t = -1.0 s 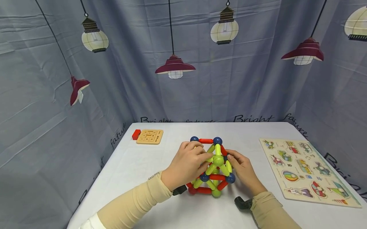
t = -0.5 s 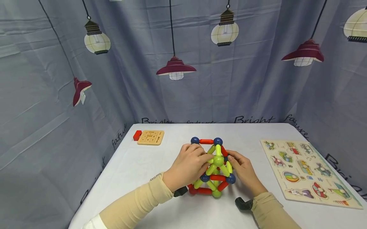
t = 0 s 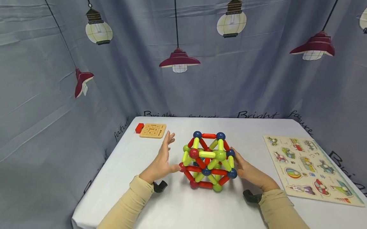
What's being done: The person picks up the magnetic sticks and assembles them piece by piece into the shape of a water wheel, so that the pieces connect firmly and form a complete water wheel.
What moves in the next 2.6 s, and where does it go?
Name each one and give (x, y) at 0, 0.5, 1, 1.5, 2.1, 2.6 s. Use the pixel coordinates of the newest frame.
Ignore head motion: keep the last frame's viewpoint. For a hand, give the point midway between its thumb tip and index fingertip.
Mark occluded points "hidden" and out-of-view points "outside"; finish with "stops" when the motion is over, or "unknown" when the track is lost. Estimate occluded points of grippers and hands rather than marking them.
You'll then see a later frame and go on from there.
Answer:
left hand: (182, 148) (192, 165) (192, 167) stops
right hand: (234, 157) (221, 176) (223, 177) (233, 165) stops

